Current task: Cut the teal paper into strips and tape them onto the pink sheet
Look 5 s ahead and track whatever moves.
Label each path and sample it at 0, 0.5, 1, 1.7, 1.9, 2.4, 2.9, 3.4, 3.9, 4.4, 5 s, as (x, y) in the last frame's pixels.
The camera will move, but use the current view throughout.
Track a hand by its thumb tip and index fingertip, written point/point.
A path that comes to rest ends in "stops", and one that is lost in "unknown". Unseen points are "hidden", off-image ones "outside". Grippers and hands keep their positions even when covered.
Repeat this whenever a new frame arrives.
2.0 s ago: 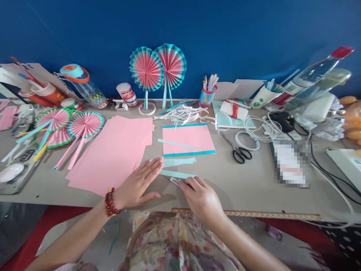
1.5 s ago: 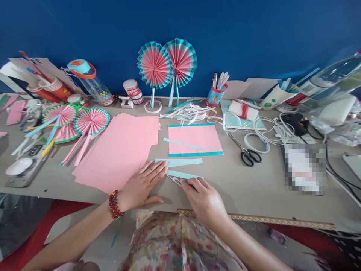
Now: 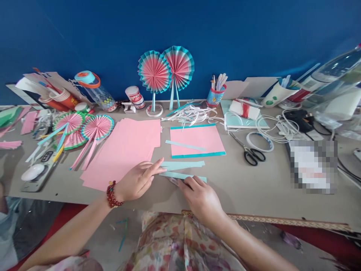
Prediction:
small craft knife: (175, 181) (175, 181) (174, 183) (170, 186) (169, 192) (191, 203) (199, 204) (230, 186) (230, 181) (230, 180) (225, 182)
folded teal paper strip: (183, 176) (184, 175) (182, 173) (183, 173) (183, 173) (186, 169) (188, 168) (192, 183) (196, 192) (194, 181) (194, 178)
left hand: (152, 177)/(162, 160) (153, 174)/(167, 160) (153, 173)/(163, 156) (153, 172)/(163, 155) (156, 176)/(167, 162) (171, 170)/(172, 170) (174, 169)/(175, 169) (179, 180)/(180, 180) (185, 186)/(188, 186) (187, 183)/(187, 186) (190, 180)/(190, 177)
right hand: (186, 188)/(179, 182) (186, 188)/(179, 182) (185, 188)/(178, 185) (182, 190)/(175, 187) (183, 196)/(176, 194) (205, 208)/(197, 205) (214, 208)/(205, 205) (245, 198)/(236, 189) (245, 195)/(236, 186) (244, 192)/(235, 183) (241, 193)/(230, 185)

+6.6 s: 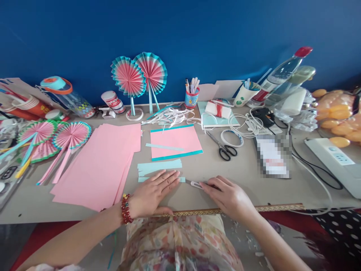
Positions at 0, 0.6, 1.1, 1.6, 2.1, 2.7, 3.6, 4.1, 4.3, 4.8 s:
small craft knife: (196, 184) (192, 184) (191, 186) (188, 187) (186, 186) (177, 187) (169, 187) (169, 186) (167, 186) (162, 187)
folded teal paper strip: (164, 179) (163, 180) (162, 180) (161, 180) (166, 180) (172, 180) (165, 180) (163, 179) stops
right hand: (209, 188)/(200, 185) (207, 187)/(198, 184) (205, 190)/(196, 186) (200, 191)/(192, 187) (199, 191)/(190, 188) (189, 193)/(181, 189) (181, 193)/(174, 189) (180, 191)/(173, 187) (178, 190)/(171, 186) (173, 191)/(166, 187)

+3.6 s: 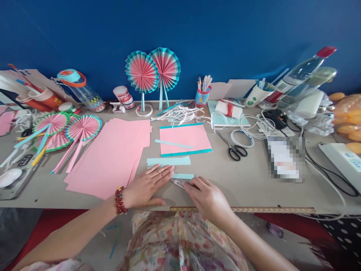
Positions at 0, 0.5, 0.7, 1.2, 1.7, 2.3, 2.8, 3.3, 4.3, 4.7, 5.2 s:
small craft knife: (179, 183) (179, 182) (176, 182) (171, 182) (168, 181) (167, 181) (166, 181) (165, 181) (169, 180) stops
left hand: (166, 204)/(174, 172) (160, 201)/(167, 172) (160, 200)/(167, 172) (154, 194)/(160, 167) (149, 209)/(157, 173) (146, 202)/(154, 172) (139, 189)/(145, 166) (142, 195)/(147, 171) (152, 177)/(164, 176) stops
right hand: (191, 189)/(184, 186) (190, 187)/(183, 183) (188, 187)/(181, 182) (182, 187)/(176, 183) (181, 186)/(174, 182) (178, 186)/(172, 183) (179, 186)/(171, 182) (180, 186)/(171, 181) stops

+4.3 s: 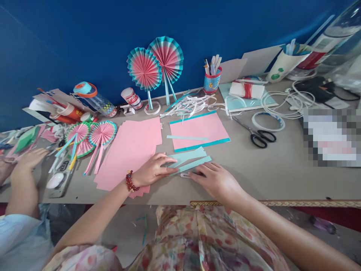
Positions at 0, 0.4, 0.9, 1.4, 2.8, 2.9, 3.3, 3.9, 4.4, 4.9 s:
small craft knife: (186, 175) (184, 174) (184, 175) (183, 176) (187, 189) (196, 184) (211, 174) (212, 173) (214, 173) (226, 162)
folded teal paper strip: (191, 165) (190, 164) (190, 164) (190, 165) (189, 164) (189, 164) (190, 163) (187, 161) (189, 162) (161, 193)
left hand: (168, 174)/(179, 171) (167, 172)/(180, 171) (166, 172)/(180, 170) (166, 172)/(180, 171) (167, 171)/(178, 167) (170, 174)/(175, 166) (172, 167)/(171, 170) (165, 155)/(166, 157) (175, 165)/(176, 164) (173, 171)/(174, 170)
right hand: (197, 177)/(191, 175) (197, 177)/(191, 175) (196, 178)/(191, 176) (196, 179)/(189, 178) (202, 187)/(192, 187) (214, 184)/(201, 182) (229, 178)/(216, 175) (231, 179)/(218, 174) (233, 179)/(221, 173) (240, 174)/(233, 166)

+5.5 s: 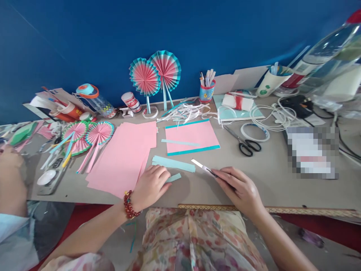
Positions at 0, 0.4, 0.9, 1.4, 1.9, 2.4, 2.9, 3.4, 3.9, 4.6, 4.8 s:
small craft knife: (207, 170) (206, 178) (201, 183) (199, 183) (198, 183) (199, 184) (195, 184) (195, 184) (192, 185) (197, 182) (195, 182)
folded teal paper strip: (170, 179) (179, 177) (179, 176) (167, 174) (167, 174) (167, 174) (166, 174) (167, 174) (167, 174) (173, 174) (174, 174)
left hand: (169, 181)/(167, 181) (177, 178)/(178, 179) (177, 178)/(180, 175) (185, 209)/(187, 176) (186, 213)/(186, 175) (185, 214)/(186, 175) (183, 211)/(181, 172) (183, 211)/(181, 172) (184, 212)/(181, 172) (187, 208)/(183, 172) unknown
right hand: (220, 179)/(211, 172) (222, 185)/(211, 178) (216, 187)/(206, 184) (215, 187)/(205, 183) (215, 188)/(204, 184) (213, 190)/(203, 185) (213, 191)/(201, 185) (208, 189)/(199, 185) (205, 191)/(196, 185) (210, 188)/(200, 183) (209, 188)/(199, 182)

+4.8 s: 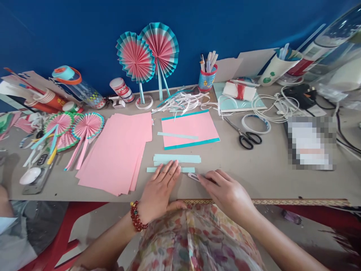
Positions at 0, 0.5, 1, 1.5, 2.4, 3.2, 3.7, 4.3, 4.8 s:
small craft knife: (193, 177) (189, 178) (186, 176) (183, 176) (176, 177) (176, 176) (181, 177) (180, 177) (176, 177)
folded teal paper strip: (172, 170) (173, 170) (172, 170) (171, 171) (171, 171) (175, 170) (180, 170) stops
right hand: (208, 183)/(198, 177) (205, 183)/(195, 178) (200, 182)/(191, 177) (197, 182)/(189, 177) (187, 182)/(181, 177) (187, 181)/(182, 179) (192, 179)/(186, 179) (193, 181)/(184, 180) (190, 181)/(181, 179)

